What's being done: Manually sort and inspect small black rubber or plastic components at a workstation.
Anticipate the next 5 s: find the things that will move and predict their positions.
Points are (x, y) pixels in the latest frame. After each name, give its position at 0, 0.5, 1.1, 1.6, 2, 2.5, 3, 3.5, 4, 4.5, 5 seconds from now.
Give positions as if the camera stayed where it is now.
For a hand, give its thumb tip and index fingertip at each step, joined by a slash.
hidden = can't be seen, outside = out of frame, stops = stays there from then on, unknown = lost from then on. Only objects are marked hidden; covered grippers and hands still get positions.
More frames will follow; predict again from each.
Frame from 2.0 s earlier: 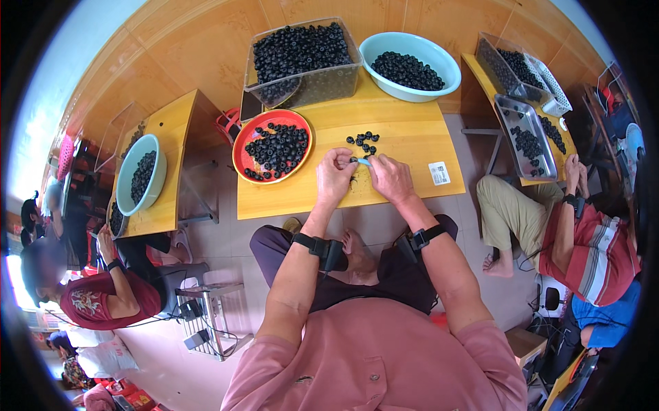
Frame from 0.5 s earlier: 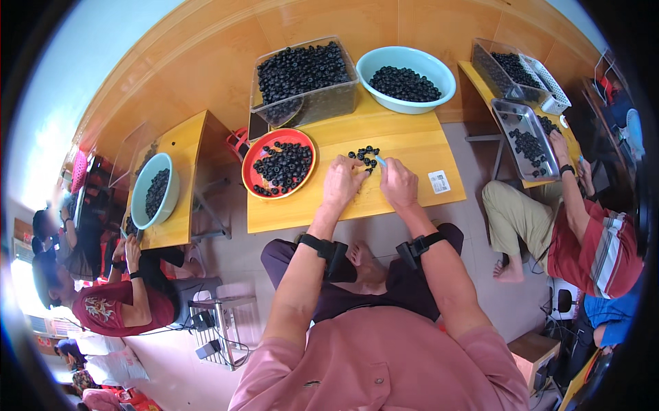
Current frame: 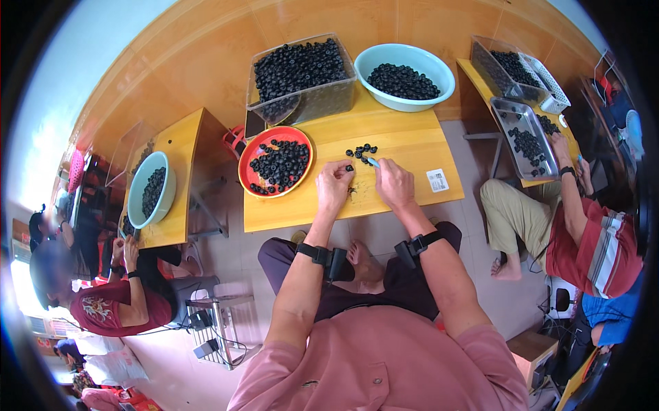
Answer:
small blue-handled trimming knife: (373, 162) (367, 170) (363, 174) (368, 170) (368, 168) (381, 157) (382, 157) (378, 160) (373, 164) (367, 172) (365, 173)
small black rubber component: (364, 159) (364, 159) (364, 159) (364, 159) (364, 159) (364, 159) (360, 164) (353, 168) (349, 169) (354, 169) (355, 170)
left hand: (353, 172)/(347, 164) (352, 174)/(348, 165) (355, 176)/(351, 164) (356, 176)/(349, 166) (352, 174)/(348, 166) (317, 154)/(317, 143) (362, 168)/(358, 158) (355, 171)/(352, 163) (353, 172)/(352, 165) (355, 173)/(350, 159) (357, 174)/(352, 159)

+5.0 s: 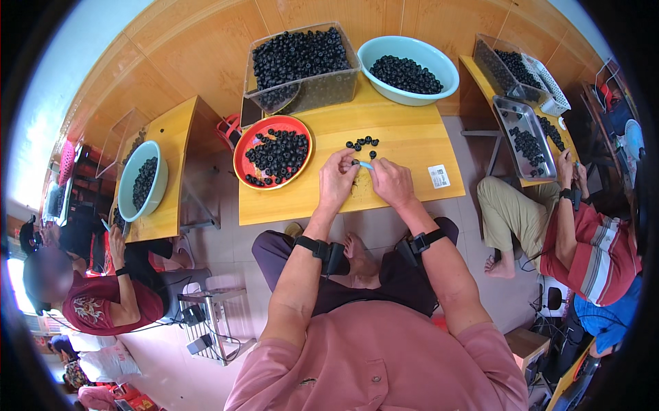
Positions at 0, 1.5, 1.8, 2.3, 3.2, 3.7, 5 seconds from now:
small blue-handled trimming knife: (366, 165) (368, 163) (370, 162) (370, 162) (366, 166) (368, 161) (386, 148)
left hand: (357, 167)/(352, 151) (357, 166)/(351, 155) (356, 165)/(348, 158) (350, 164)/(348, 154) (356, 167)/(351, 156) (352, 165)/(347, 156) (368, 157)/(367, 149)
right hand: (372, 167)/(376, 168) (374, 167)/(377, 164) (375, 166)/(379, 164) (375, 166)/(378, 164) (372, 170)/(375, 167) (376, 165)/(377, 163) (387, 152)/(392, 155)

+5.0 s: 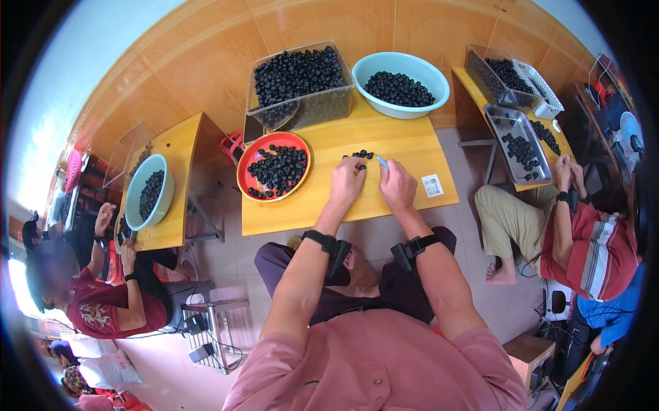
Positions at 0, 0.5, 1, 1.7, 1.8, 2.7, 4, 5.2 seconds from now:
small blue-handled trimming knife: (382, 161) (369, 172) (364, 178) (367, 174) stops
small black rubber component: (361, 167) (346, 176) (351, 175) (350, 175) (350, 175) hidden hidden hidden
small black rubber component: (346, 157) (346, 157) (346, 157) (346, 157) (346, 157) (346, 157) (350, 174) (346, 172)
left hand: (366, 171)/(365, 163) (349, 179)/(348, 173) (354, 179)/(347, 169) (354, 180)/(347, 169) (352, 179)/(345, 168) (313, 157)/(315, 147) (352, 177)/(346, 166) (349, 177)/(345, 170)
right hand: (384, 165)/(388, 168) (374, 176)/(379, 177) (370, 181)/(374, 181) (371, 179)/(374, 179) stops

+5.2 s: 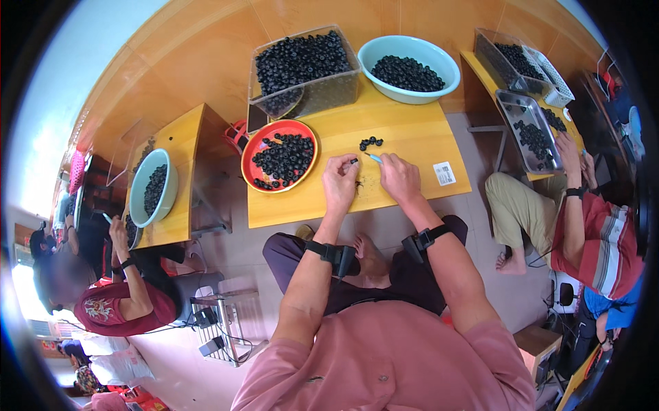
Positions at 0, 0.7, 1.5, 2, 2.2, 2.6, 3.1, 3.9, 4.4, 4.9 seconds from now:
small black rubber component: (362, 147) (362, 147) (351, 161) (354, 164) (357, 165) (358, 165) (357, 164) hidden hidden hidden
small black rubber component: (366, 142) (366, 142) (366, 142) (366, 142) (366, 142) (366, 142) (366, 142) (366, 142) (361, 145) (358, 162)
left hand: (357, 165)/(352, 158) (360, 152)/(359, 144) (360, 164)/(356, 155) (358, 168)/(352, 161) (360, 169)/(353, 158) (361, 169)/(355, 156) (360, 167)/(353, 159) (342, 145)/(342, 134) (365, 150)/(361, 144) (362, 166)/(356, 159)

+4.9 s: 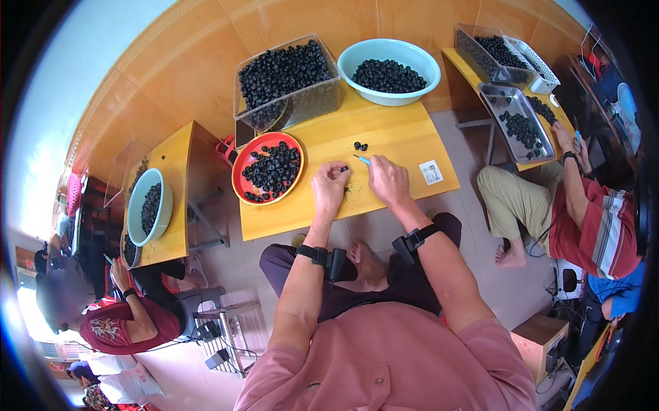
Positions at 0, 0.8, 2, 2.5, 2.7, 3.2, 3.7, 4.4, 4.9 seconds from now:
left hand: (349, 172)/(343, 166) (349, 172)/(343, 162) (349, 171)/(345, 166) (349, 169)/(343, 166) (348, 170)/(343, 166) (348, 169)/(341, 164) (349, 171)/(342, 164) (348, 171)/(340, 164) (324, 170)/(320, 164)

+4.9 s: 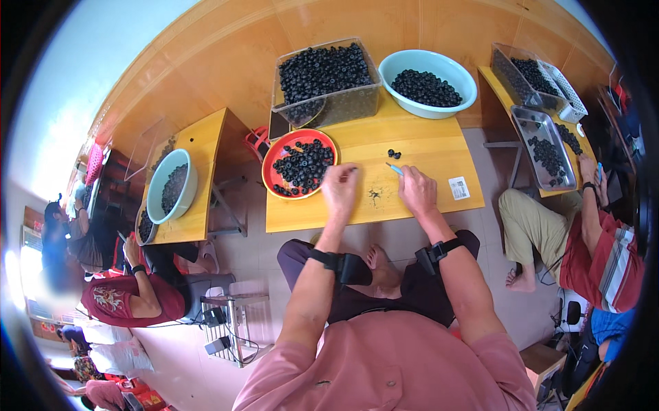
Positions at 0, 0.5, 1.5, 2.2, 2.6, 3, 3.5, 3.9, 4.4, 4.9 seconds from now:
small blue-handled trimming knife: (396, 170) (416, 160) (405, 164) (390, 175) stops
small black rubber component: (391, 152) (390, 153) (378, 171) stops
left hand: (354, 171)/(350, 166) (385, 159)/(391, 148) (381, 175)/(378, 166) stops
right hand: (402, 174)/(404, 173) (416, 162)/(418, 164) (408, 168)/(413, 170) (396, 178)/(400, 178) stops

